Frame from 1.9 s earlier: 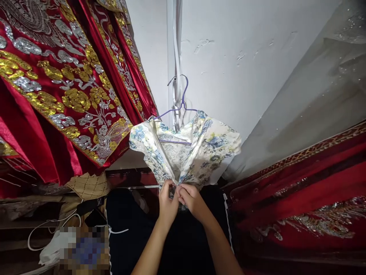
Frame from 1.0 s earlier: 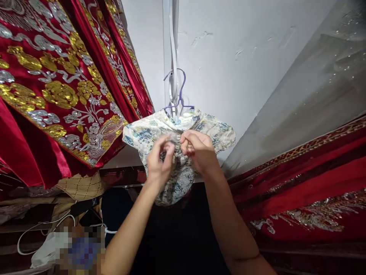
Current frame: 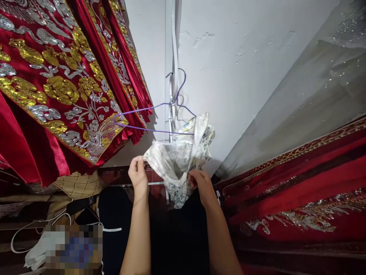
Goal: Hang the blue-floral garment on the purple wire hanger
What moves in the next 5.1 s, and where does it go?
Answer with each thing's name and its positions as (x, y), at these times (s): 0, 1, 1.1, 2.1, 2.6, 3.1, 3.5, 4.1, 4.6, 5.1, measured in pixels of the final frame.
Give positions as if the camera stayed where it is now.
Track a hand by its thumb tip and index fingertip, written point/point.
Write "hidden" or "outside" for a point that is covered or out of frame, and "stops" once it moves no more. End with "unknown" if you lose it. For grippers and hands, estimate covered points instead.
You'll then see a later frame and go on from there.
blue-floral white garment: (180, 160) (168, 173) (162, 175) (188, 160) (191, 155) (187, 225) (142, 218) (122, 190) (167, 153) (162, 159)
purple wire hanger: (166, 115) (166, 115) (166, 115) (184, 108) (178, 103) (171, 156) (134, 174) (116, 135) (172, 81) (167, 114)
left hand: (144, 157)/(145, 159) (146, 183)/(144, 187) (139, 184)/(137, 188) (146, 123)/(151, 119) (152, 118)/(157, 104) (170, 149)/(171, 156) (141, 171)/(136, 174) (105, 128)/(112, 128) (112, 143)/(134, 143) (150, 179)/(147, 169)
right hand: (189, 171)/(189, 182) (181, 133)/(179, 126) (179, 138)/(175, 134) (231, 133)/(230, 126) unknown

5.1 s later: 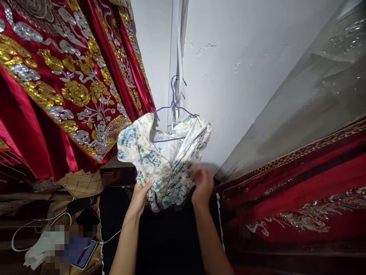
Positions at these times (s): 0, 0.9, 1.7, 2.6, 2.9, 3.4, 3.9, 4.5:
blue-floral white garment: (165, 160) (155, 158) (167, 154) (165, 148) (181, 153) (189, 185) (178, 199) (179, 173)
left hand: (154, 180)/(150, 170) (143, 179)/(135, 174) (169, 182)/(168, 186) (111, 122)/(117, 123) (142, 164)/(144, 158) (193, 181)/(194, 182) (159, 177)/(169, 171) (167, 176)/(168, 179)
right hand: (206, 166)/(201, 169) (170, 174)/(170, 181) (181, 122)/(178, 131) (174, 154)/(173, 161) (188, 169)/(186, 178) (188, 167)/(186, 179) (170, 194)/(172, 193) (186, 145)/(178, 141)

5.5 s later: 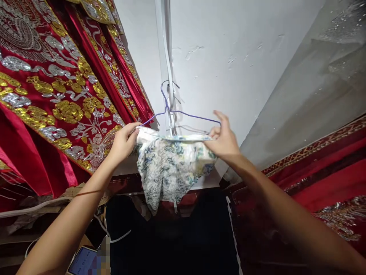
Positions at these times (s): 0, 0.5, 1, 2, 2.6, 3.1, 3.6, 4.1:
blue-floral white garment: (172, 164) (193, 158) (178, 172) (160, 165) (171, 169) (164, 168) (178, 158) (171, 156)
purple wire hanger: (172, 118) (170, 110) (145, 124) (190, 107) (175, 117) stops
left hand: (140, 130)/(145, 126) (144, 122)/(143, 127) (144, 120)/(136, 131) unknown
right hand: (204, 140)/(206, 117) (221, 118)/(215, 128) (171, 141)/(177, 146) (198, 137)/(208, 107) (191, 170)/(192, 157) (175, 181)/(177, 192) (178, 189)/(175, 197) (186, 130)/(183, 140)

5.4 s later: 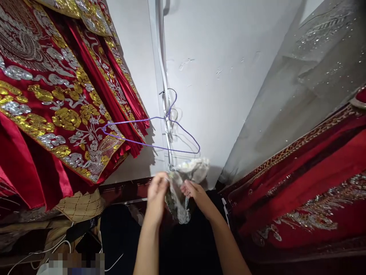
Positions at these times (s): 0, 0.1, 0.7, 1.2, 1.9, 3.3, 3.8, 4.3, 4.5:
blue-floral white garment: (180, 191) (191, 193) (168, 194) (166, 189) (168, 181) (192, 169) (201, 162) (186, 208) (140, 235)
purple wire hanger: (160, 131) (160, 131) (160, 131) (160, 131) (186, 131) (176, 110) (178, 107) (158, 145) (130, 162)
left hand: (168, 179)/(170, 180) (182, 188)/(185, 190) (159, 212)/(162, 208) (137, 200)/(137, 197) (148, 137)/(153, 133) (154, 122)/(152, 125) (166, 114)/(162, 124) (169, 134)/(173, 138) (151, 136)/(178, 145)
right hand: (184, 183)/(182, 193) (190, 176)/(183, 186) (174, 164)/(172, 162) (180, 147)/(178, 146) (190, 167)/(182, 161) (205, 113)/(201, 111) (206, 103)/(195, 112) (178, 152)/(172, 133) (158, 174)/(152, 142)

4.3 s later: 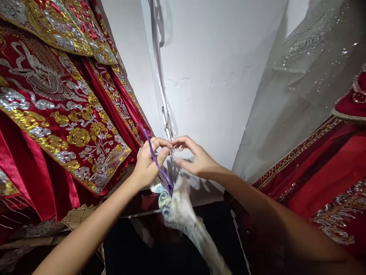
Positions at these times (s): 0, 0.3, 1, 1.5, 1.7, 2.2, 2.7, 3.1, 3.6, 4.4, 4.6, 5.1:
blue-floral white garment: (184, 218) (141, 244) (160, 178) (156, 178) (154, 178) (166, 170) (173, 168) (168, 171) (170, 172) (177, 187) (175, 199) (169, 216)
purple wire hanger: (156, 159) (130, 176) (163, 134) stops
left hand: (167, 147)/(171, 150) (148, 153)/(173, 158) (143, 188)/(145, 185) (154, 204)/(153, 199) (151, 205)/(149, 199) (172, 211)/(169, 205) (177, 208)/(177, 212) (178, 197)/(178, 195) (149, 141)/(151, 141) (145, 188)/(148, 189) (157, 190)/(161, 192) (163, 192)/(171, 189)
right hand: (177, 162)/(170, 145) (159, 185)/(153, 154) (193, 154)/(192, 129) (173, 189)/(168, 195) (166, 192)/(168, 200) (171, 200)/(174, 213) (169, 167)/(166, 172) (171, 145)/(169, 151) (169, 160)/(169, 166) (184, 205)/(187, 217) (185, 196)/(186, 210) (163, 198)/(164, 198)

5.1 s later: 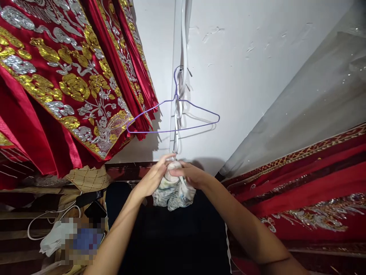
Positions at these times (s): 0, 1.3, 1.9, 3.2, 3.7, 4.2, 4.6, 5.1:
blue-floral white garment: (173, 189) (172, 162) (172, 160) (181, 192) (133, 194) (174, 151) (175, 156) (162, 155)
purple wire hanger: (174, 113) (174, 113) (181, 114) (140, 125) (151, 130) (202, 98) (181, 107) (181, 103)
left hand: (170, 167)/(178, 165) (143, 143)/(141, 148) (138, 137)/(135, 140) (155, 116)/(155, 125) (183, 106)/(201, 106) (143, 128)/(154, 129) (161, 171)/(156, 164) (164, 182)/(165, 177)
right hand: (170, 172)/(169, 173) (201, 134)/(196, 132) (193, 137)/(192, 136) (167, 140)/(160, 122) (167, 168)/(175, 125) (210, 130)/(214, 106) (194, 141)/(194, 118) (176, 166)/(175, 179)

